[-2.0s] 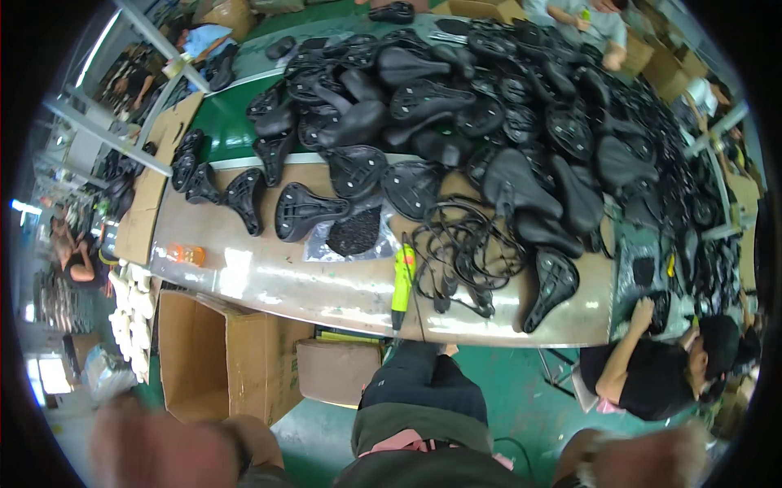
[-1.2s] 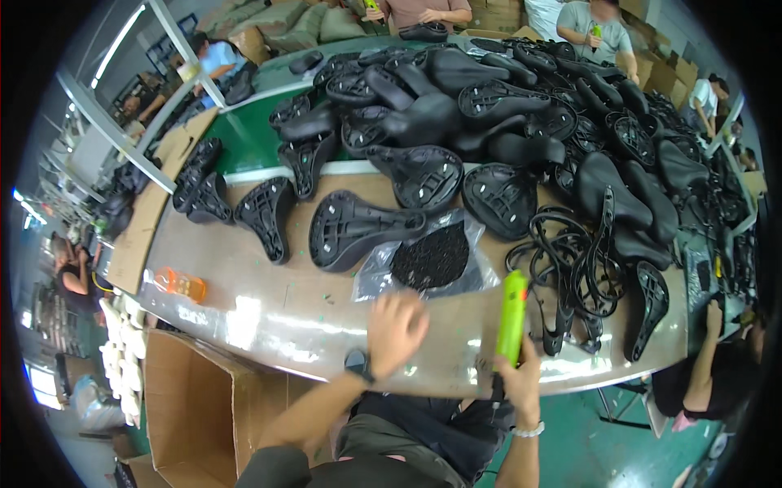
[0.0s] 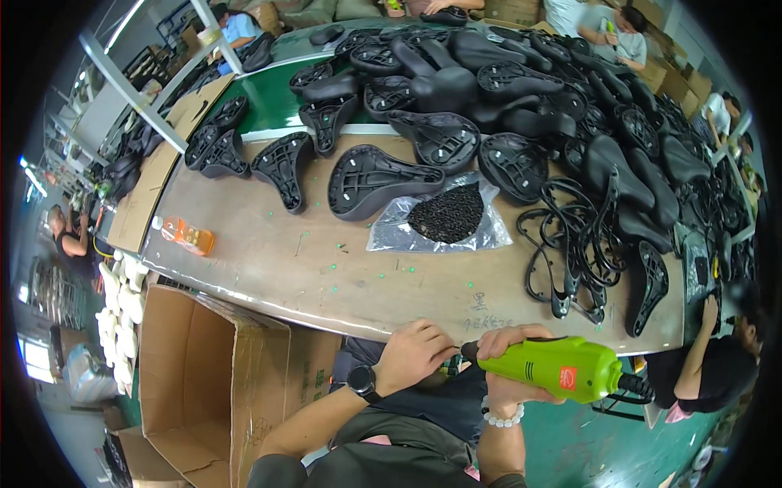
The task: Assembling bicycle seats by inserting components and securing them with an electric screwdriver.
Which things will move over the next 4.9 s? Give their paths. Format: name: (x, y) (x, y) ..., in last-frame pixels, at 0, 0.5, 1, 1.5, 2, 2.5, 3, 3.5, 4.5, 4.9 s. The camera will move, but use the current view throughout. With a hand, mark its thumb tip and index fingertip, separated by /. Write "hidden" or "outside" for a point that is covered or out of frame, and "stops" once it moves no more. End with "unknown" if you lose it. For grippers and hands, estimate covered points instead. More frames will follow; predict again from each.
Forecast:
green electric screwdriver: (547, 365) (510, 296) (561, 294) (620, 374) (622, 368) (618, 353) (574, 303) (542, 301) (563, 288) (365, 238)
black bicycle seat: (374, 181) (374, 181) (374, 184) (459, 299) (475, 308) (475, 308) (475, 308) (462, 303) (455, 304) (457, 292)
black plastic seat trim: hidden hidden hidden hidden (586, 240) (582, 227) (505, 290) (457, 317) (452, 304) (455, 291)
left hand: (448, 353)/(449, 344) (437, 311)/(434, 293) (382, 199)/(397, 209) (435, 279)/(422, 272) (600, 231)/(591, 204) (589, 198)/(581, 187) (460, 286)/(472, 300) (398, 341)/(406, 304) (401, 317)/(400, 283) (402, 316)/(401, 283)
right hand: (563, 413)/(526, 322) (548, 354)/(508, 277) (603, 350)/(541, 279) (630, 409)/(590, 352) (632, 395)/(598, 347) (631, 376)/(602, 336) (567, 307)/(555, 300) (516, 322)/(530, 307) (607, 304)/(578, 286) (453, 361)/(427, 241)

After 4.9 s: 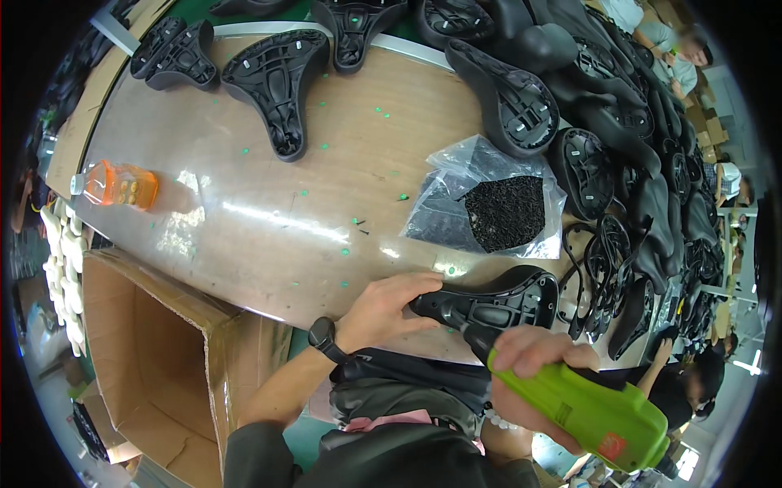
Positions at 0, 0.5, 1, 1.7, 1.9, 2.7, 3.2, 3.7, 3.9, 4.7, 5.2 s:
green electric screwdriver: (568, 403) (545, 384) (544, 386) (624, 410) (628, 427) (626, 368) (546, 343) (546, 338) (536, 338) (525, 342) (526, 332)
black bicycle seat: (501, 307) (501, 297) (510, 295) (509, 315) (509, 315) (520, 324) (502, 329) stops
black plastic seat trim: (501, 307) (500, 297) (510, 295) (509, 315) (509, 315) (520, 324) (502, 329) stops
left hand: (433, 325)/(438, 284) (433, 326)/(438, 286) (429, 324)/(436, 286) (489, 219)/(479, 211) (508, 262)/(504, 252) (548, 293)/(548, 258) (542, 291)/(531, 278) (539, 294)/(532, 278) (539, 290)/(529, 281) (497, 290)/(496, 270) (499, 282)/(489, 272)
right hand: (565, 471)/(582, 350) (517, 430)/(516, 321) (496, 403)/(500, 337) (612, 445)/(620, 365) (608, 471)/(638, 381) (605, 376)/(604, 342) (521, 347)/(532, 342) (519, 344)/(533, 335) (511, 348)/(525, 333) (499, 348)/(519, 334) (504, 345)/(519, 332)

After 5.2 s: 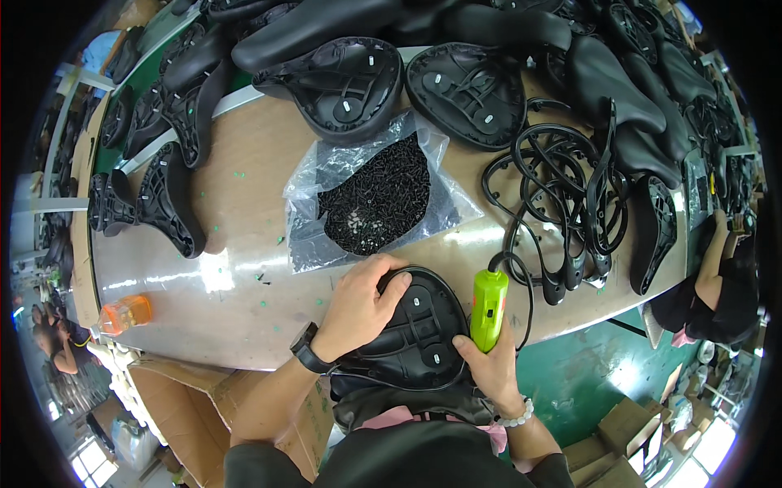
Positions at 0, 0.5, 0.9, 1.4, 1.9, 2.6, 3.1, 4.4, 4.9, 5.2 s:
green electric screwdriver: (487, 311) (488, 304) (479, 306) (583, 443) (549, 435) (513, 452) (566, 425) (541, 386) (522, 376) (552, 422)
black bicycle seat: (412, 332) (406, 325) (394, 332) (394, 331) (394, 331) (391, 329) (377, 347) (377, 347) (380, 343) (369, 349)
black plastic seat trim: (412, 332) (406, 325) (394, 332) (394, 331) (394, 331) (391, 329) (377, 347) (377, 347) (380, 343) (369, 349)
left hand: (408, 278)/(400, 267) (438, 379)/(440, 333) (430, 392)/(439, 374) (423, 391)/(440, 374) (425, 392)/(442, 373) (424, 395)/(441, 373) (364, 202)/(352, 193) (355, 213)/(345, 198) (416, 343)/(413, 340) (421, 337)/(422, 327)
right hand: (457, 337)/(483, 312) (455, 337)/(477, 311) (447, 340)/(468, 318) (584, 483)/(586, 389) outside/(545, 391) (467, 438)/(497, 408) outside/(574, 357) (537, 461)/(522, 320) (508, 453)/(482, 313) outside/(536, 368)

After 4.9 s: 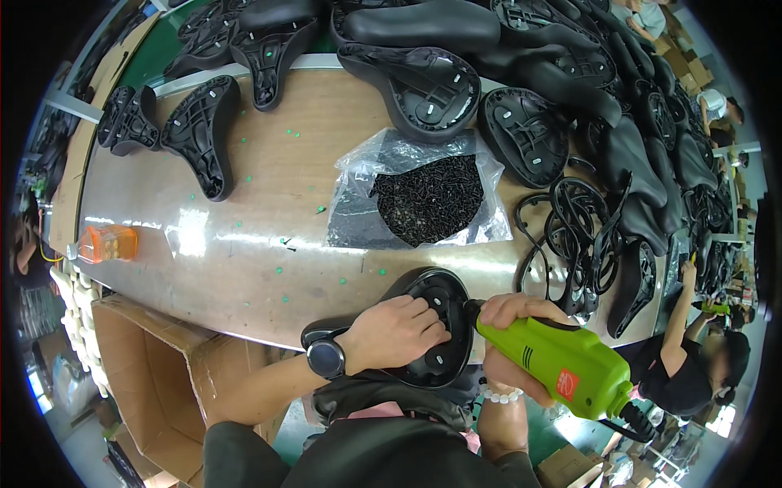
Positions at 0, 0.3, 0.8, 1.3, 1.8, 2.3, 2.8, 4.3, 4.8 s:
green electric screwdriver: (553, 360) (580, 394) (563, 378) (533, 331) (551, 350) (562, 415) (531, 453) (508, 411) (490, 409)
black bicycle seat: (409, 329) (408, 331) (394, 336) (394, 336) (415, 328) (415, 319) stops
black plastic seat trim: (409, 329) (408, 331) (394, 336) (394, 336) (415, 328) (415, 319) stops
left hand: (432, 338)/(429, 334) (442, 332)/(447, 321) (412, 213)/(408, 189) (426, 284)/(417, 278) (446, 302)/(446, 289) (428, 243)/(417, 218) (401, 211)/(395, 205) (400, 203)/(392, 192) (381, 281)/(364, 275)
right hand: (533, 431)/(528, 307) (579, 464)/(579, 344) (546, 418)/(550, 310) (490, 347)/(491, 273) (515, 385)/(524, 288) (557, 478)/(562, 363) outside/(514, 409) outside/(495, 341) outside/(468, 335)

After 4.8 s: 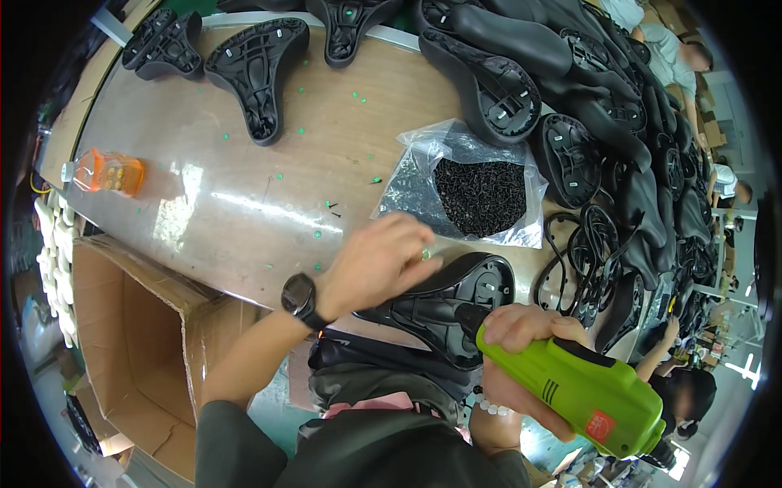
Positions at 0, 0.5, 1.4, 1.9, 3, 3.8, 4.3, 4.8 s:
green electric screwdriver: (566, 382) (573, 393) (563, 380) (551, 361) (590, 379) (470, 454) (481, 408) (603, 381)
black bicycle seat: (446, 307) (451, 307) (451, 307) (451, 305) (452, 308) (460, 306) (479, 315) (355, 234)
black plastic seat trim: (446, 307) (451, 307) (451, 307) (451, 306) (452, 307) (455, 305) (452, 299) (339, 213)
left hand: (431, 264)/(416, 255) (430, 322)/(433, 308) (434, 317)/(425, 305) (432, 315)/(426, 305) (445, 341)/(440, 319) (406, 336)/(431, 296) (415, 311)/(428, 280) (313, 231)/(330, 226)
right hand: (550, 462)/(561, 316) (569, 465)/(579, 327) (551, 459)/(568, 315) (534, 388)/(525, 304) (609, 442)/(605, 326) (417, 422)/(434, 390) (455, 413)/(466, 367) (631, 396)/(608, 350)

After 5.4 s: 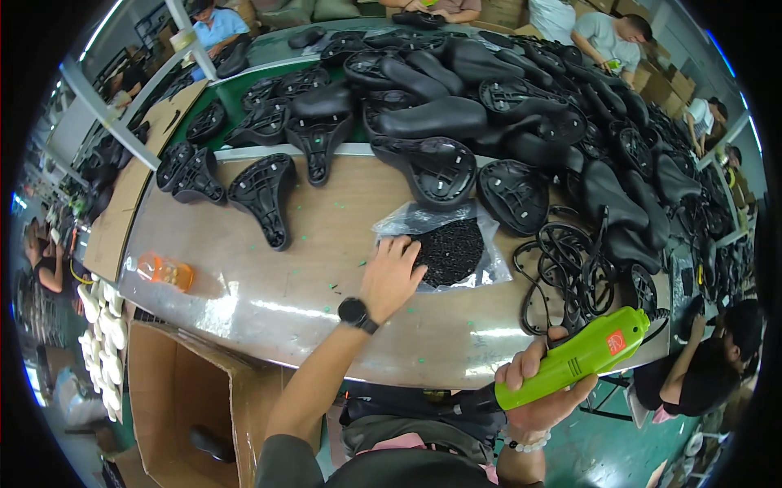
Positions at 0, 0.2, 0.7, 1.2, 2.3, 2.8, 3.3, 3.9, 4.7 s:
green electric screwdriver: (568, 361) (575, 366) (599, 391) (596, 382) (588, 361) (593, 365) (585, 364) (528, 343) (565, 347)
black bicycle seat: (434, 170) (434, 170) (434, 170) (434, 170) (438, 345) (473, 342) (473, 342) (460, 347) (456, 346)
black plastic seat trim: hidden hidden (545, 286) (545, 286) (545, 286) (556, 270) (495, 211) (459, 344) (449, 345)
left hand: (422, 267)/(417, 250) (427, 254)/(421, 249) (445, 304)/(445, 307) (467, 341)/(471, 333) (420, 380)/(407, 363) (556, 315)/(538, 310) (459, 248)/(452, 257) (402, 356)/(395, 314) (397, 362)/(398, 327)
right hand: (603, 375)/(555, 326) (601, 376)/(556, 336) (602, 445)/(595, 347) (602, 433)/(593, 344) (606, 367)/(572, 347) (610, 371)/(580, 352) (601, 367)/(572, 350) (503, 361)/(517, 350) (550, 352)/(551, 338)

